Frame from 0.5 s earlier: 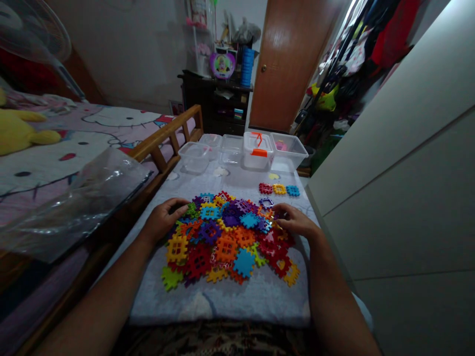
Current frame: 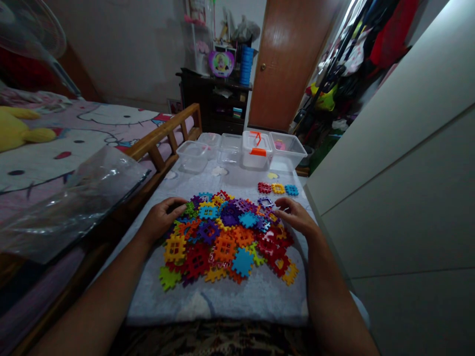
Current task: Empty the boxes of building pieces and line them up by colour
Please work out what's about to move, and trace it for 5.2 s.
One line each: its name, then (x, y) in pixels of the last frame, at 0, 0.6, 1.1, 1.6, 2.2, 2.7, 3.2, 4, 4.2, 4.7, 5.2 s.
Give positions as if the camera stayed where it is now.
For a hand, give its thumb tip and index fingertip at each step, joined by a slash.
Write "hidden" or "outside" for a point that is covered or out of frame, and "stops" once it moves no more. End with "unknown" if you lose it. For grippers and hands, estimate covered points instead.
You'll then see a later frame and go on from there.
purple lattice building piece: (242, 205) (242, 205) (241, 203) (249, 184) stops
purple lattice building piece: hidden hidden hidden hidden hidden hidden hidden hidden hidden (242, 202) (256, 192)
right hand: (274, 213)/(275, 207) (266, 213)/(266, 201) (238, 210)/(246, 204) (249, 192)/(250, 181) (252, 188)/(252, 176) (251, 192)/(249, 183) (255, 179)/(255, 171) (250, 191)/(249, 181) (249, 203)/(247, 197) (240, 206)/(239, 204) (259, 191)/(260, 189)

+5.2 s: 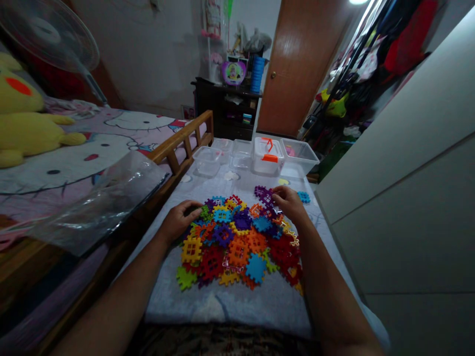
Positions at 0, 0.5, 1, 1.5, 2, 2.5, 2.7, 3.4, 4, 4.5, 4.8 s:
purple lattice building piece: (269, 198) (277, 210) (275, 208) (280, 210) (280, 211) (282, 210) (281, 210) (280, 210) (280, 207) (260, 189) (259, 189)
right hand: (272, 197)/(272, 195) (284, 208)/(280, 209) (269, 211)/(268, 208) (285, 205)/(286, 204) (281, 217)/(280, 202) (280, 217)/(283, 208) (279, 218)/(283, 208) (279, 219)/(281, 207) (276, 213)/(279, 204) (261, 194)/(262, 186) (260, 195)/(261, 187)

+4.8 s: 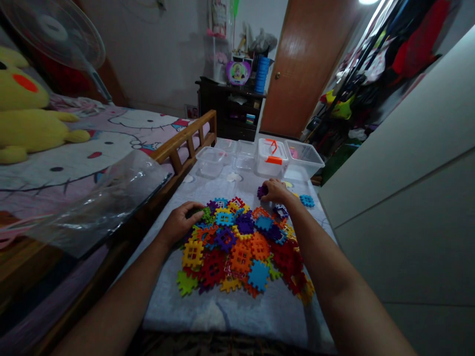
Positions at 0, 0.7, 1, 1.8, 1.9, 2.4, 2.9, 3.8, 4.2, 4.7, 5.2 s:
light blue lattice building piece: (280, 236) (280, 236) hidden hidden hidden hidden (280, 230) (264, 217) stops
right hand: (263, 198)/(264, 189) (268, 205)/(266, 196) (265, 233)/(264, 225) (274, 218)/(269, 214) (272, 221)/(267, 215) (275, 243)/(274, 226) (284, 231)/(281, 226) (270, 221)/(269, 215) (267, 226)/(265, 216) (265, 225)/(259, 210) (264, 226)/(258, 209)

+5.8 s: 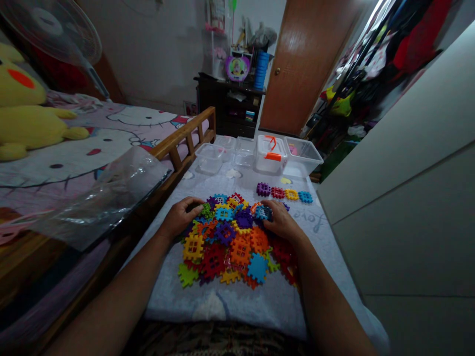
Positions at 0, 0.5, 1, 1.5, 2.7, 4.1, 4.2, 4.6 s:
light blue gear-edged building piece: (262, 214) (305, 217) (304, 216) (305, 196) hidden hidden hidden hidden
light blue lattice building piece: (262, 212) (305, 215) (304, 214) (305, 194) stops
right hand: (267, 220)/(261, 204) (306, 222)/(303, 207) (303, 222)/(302, 210) (309, 201)/(303, 189) (279, 212)/(282, 203) (276, 230)/(264, 216) (275, 232)/(261, 218) (271, 232)/(261, 222)

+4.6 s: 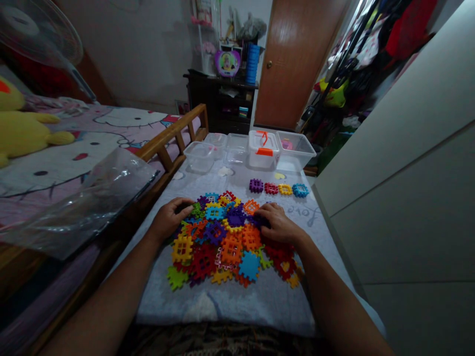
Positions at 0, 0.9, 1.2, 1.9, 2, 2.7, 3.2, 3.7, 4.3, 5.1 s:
dark purple open-frame building piece: hidden (274, 205) (274, 208) (273, 204) (270, 197) (240, 184) stops
right hand: (263, 228)/(254, 218) (275, 213)/(273, 199) (275, 214)/(273, 201) (271, 210)/(271, 199) (267, 204)/(267, 193) (241, 188)/(241, 175) (241, 192)/(240, 182) (238, 190)/(239, 179) (252, 211)/(254, 203) (258, 213)/(258, 206)

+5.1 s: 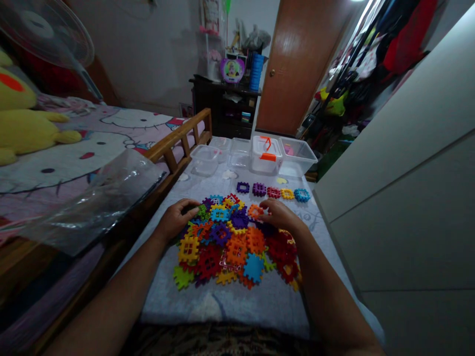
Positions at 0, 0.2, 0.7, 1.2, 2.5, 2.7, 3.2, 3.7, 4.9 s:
orange open-frame building piece: hidden (273, 216) (274, 215) (275, 211) (255, 208) (255, 208) (255, 207) (234, 181) (227, 186)
orange lattice building piece: (255, 212) (255, 212) (255, 212) (255, 212) (255, 210) (255, 210) (254, 209) (234, 183) (227, 188)
right hand: (261, 216)/(261, 209) (275, 214)/(274, 208) (278, 213)/(277, 211) (275, 210)/(277, 204) (253, 214)/(259, 209) (253, 214)/(260, 209) (252, 213)/(260, 208) (231, 189)/(236, 179) (229, 176)/(232, 169)

